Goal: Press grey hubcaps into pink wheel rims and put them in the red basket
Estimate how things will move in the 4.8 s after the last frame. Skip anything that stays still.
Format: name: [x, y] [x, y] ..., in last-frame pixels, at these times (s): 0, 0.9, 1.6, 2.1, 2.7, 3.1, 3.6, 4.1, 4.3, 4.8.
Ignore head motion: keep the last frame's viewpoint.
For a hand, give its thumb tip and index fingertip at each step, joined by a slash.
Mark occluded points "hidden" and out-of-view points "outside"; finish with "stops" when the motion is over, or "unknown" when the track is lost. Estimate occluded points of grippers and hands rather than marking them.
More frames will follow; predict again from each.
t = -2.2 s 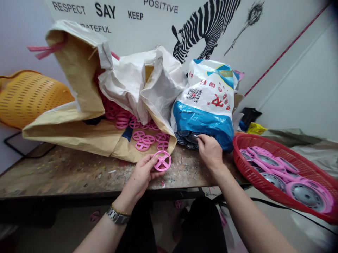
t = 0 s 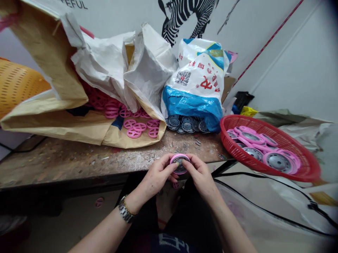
pink wheel rim: [180, 163] [187, 171] [182, 169] [180, 170] [224, 152] hidden hidden hidden hidden hidden
grey hubcap: [180, 165] [187, 174] [182, 170] [180, 171] [224, 153] hidden hidden hidden hidden hidden
grey hubcap: hidden hidden hidden hidden hidden hidden hidden [184, 127] [181, 138] [190, 147]
left hand: [180, 164]/[181, 160] [186, 169]/[188, 172] [179, 174]/[185, 163] [177, 177]/[182, 167] [166, 164]/[169, 156] [146, 140]/[147, 137] [145, 137]/[146, 132] [153, 136]/[151, 134] [154, 136]/[152, 138] [150, 138]/[150, 137]
right hand: [182, 160]/[178, 159] [189, 169]/[187, 171] [183, 170]/[182, 167] [180, 171]/[179, 168] [228, 150]/[223, 148] [268, 132]/[267, 126] [184, 127]/[187, 124] [185, 128]/[183, 129] [184, 137]/[181, 138] [191, 144]/[190, 140]

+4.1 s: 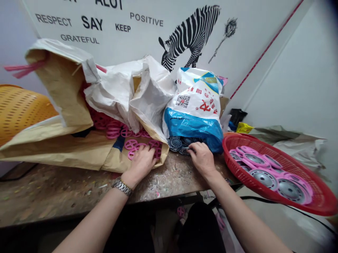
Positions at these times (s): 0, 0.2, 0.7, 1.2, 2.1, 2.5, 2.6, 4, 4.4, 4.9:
pink wheel rim: [155, 155] [155, 156] [153, 159] [153, 156] [181, 188] [181, 191] [182, 193] [250, 162] hidden hidden
grey hubcap: [188, 148] [186, 161] [196, 171] [198, 175] [182, 188] [181, 194] [182, 195] [249, 162] hidden hidden
left hand: [156, 158]/[154, 156] [157, 158]/[155, 160] [154, 161]/[153, 159] [154, 160]/[153, 149] [181, 199]/[177, 179] [179, 192]/[183, 192] [180, 193]/[184, 192] [171, 174]/[172, 165] [147, 149]/[142, 146] [147, 151]/[143, 152]
right hand: [189, 149]/[187, 151] [189, 160]/[186, 161] [197, 168]/[195, 163] [196, 172]/[199, 173] [182, 186]/[187, 180] [182, 193]/[180, 185] [184, 193]/[180, 189] [249, 162]/[246, 154] [259, 153]/[253, 149] [197, 155]/[201, 155]

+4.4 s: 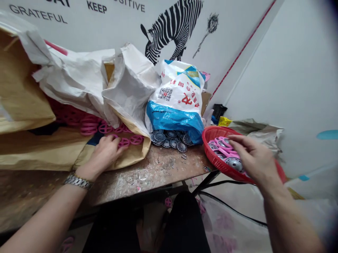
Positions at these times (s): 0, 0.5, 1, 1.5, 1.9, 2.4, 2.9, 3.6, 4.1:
pink wheel rim: [124, 143] [118, 146] [126, 157] [144, 173] [150, 180] [151, 181] [157, 185] [162, 193] [160, 187]
grey hubcap: hidden hidden [176, 149] [164, 163] [152, 177] [160, 182] [160, 186] [165, 196] [162, 186]
left hand: [127, 146]/[122, 143] [127, 147]/[124, 149] [134, 157]/[137, 155] [139, 167]/[145, 165] [149, 171]/[155, 170] [151, 175]/[157, 175] [160, 187]/[163, 180] [162, 191]/[167, 195] [165, 193]/[166, 178]
right hand: [229, 142]/[226, 139] [179, 148]/[182, 148] [180, 149]/[179, 150] [173, 168]/[170, 165] [164, 185]/[155, 183] [171, 185]/[163, 183] [166, 181]/[167, 183] [167, 189]/[167, 194] [165, 187]/[163, 184]

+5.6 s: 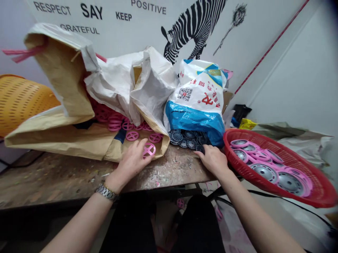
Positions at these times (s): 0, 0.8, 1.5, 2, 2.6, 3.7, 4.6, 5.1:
pink wheel rim: [149, 150] [171, 176] [181, 181] [183, 185] [183, 185] hidden hidden hidden
grey hubcap: [201, 149] [187, 170] [182, 180] [182, 190] [183, 186] hidden hidden hidden
pink wheel rim: [155, 138] [155, 138] [155, 138] [155, 138] [155, 138] hidden [159, 162] [169, 172]
grey hubcap: hidden hidden hidden hidden hidden hidden [183, 137] [186, 169]
left hand: [152, 154]/[148, 140] [171, 184]/[175, 160] [183, 193]/[184, 173] [181, 182]/[183, 188] [185, 190]/[186, 184] unknown
right hand: [197, 151]/[202, 150] [184, 168]/[180, 171] [181, 178]/[181, 180] [181, 188]/[183, 190] [185, 181]/[182, 185] [215, 154]/[211, 151] [186, 139]/[184, 141] [191, 165]/[192, 171]

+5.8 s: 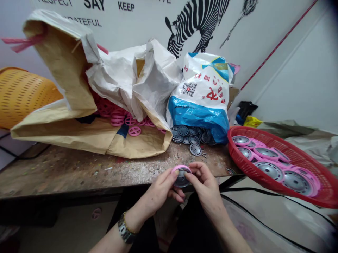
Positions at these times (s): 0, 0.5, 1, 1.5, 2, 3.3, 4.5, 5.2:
pink wheel rim: [181, 174] [182, 180] [184, 177] [194, 179] hidden hidden hidden hidden
grey hubcap: [182, 178] [182, 184] [183, 179] [194, 180] hidden hidden hidden hidden
pink wheel rim: [134, 131] [134, 131] [134, 131] [134, 131] [134, 131] [141, 131] [178, 172] [180, 178]
grey hubcap: [195, 150] [195, 150] [195, 150] [195, 150] [195, 150] [200, 148] [178, 172] [179, 183]
left hand: [179, 171]/[185, 173] [181, 180]/[182, 186] [183, 187]/[184, 170] [191, 184]/[190, 166] [169, 169]/[172, 161] [146, 137]/[140, 124] [179, 181]/[178, 156] [179, 177]/[180, 183]
right hand: [185, 172]/[189, 168] [184, 179]/[182, 182] [185, 179]/[183, 176] [196, 179]/[192, 176] [276, 150]/[273, 143] [201, 148]/[200, 150] [179, 173]/[177, 170] [181, 180]/[179, 181]

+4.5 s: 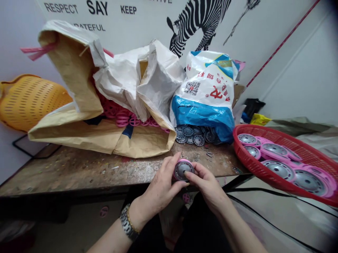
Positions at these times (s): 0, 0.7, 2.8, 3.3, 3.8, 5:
grey hubcap: [183, 171] [184, 181] hidden hidden hidden hidden
pink wheel rim: hidden hidden [163, 139] [163, 139] [168, 152] [188, 170]
grey hubcap: hidden hidden hidden [200, 141] [197, 153] [189, 172]
left hand: [184, 180]/[182, 154] [184, 175]/[185, 181] [162, 143]/[164, 141] [164, 143]/[164, 136] [170, 160]/[169, 139] [189, 171]/[191, 168]
right hand: [184, 172]/[182, 169] [186, 178]/[184, 180] [198, 140]/[200, 138] [201, 142]/[202, 143] [200, 149]/[199, 156] [191, 166]/[190, 165]

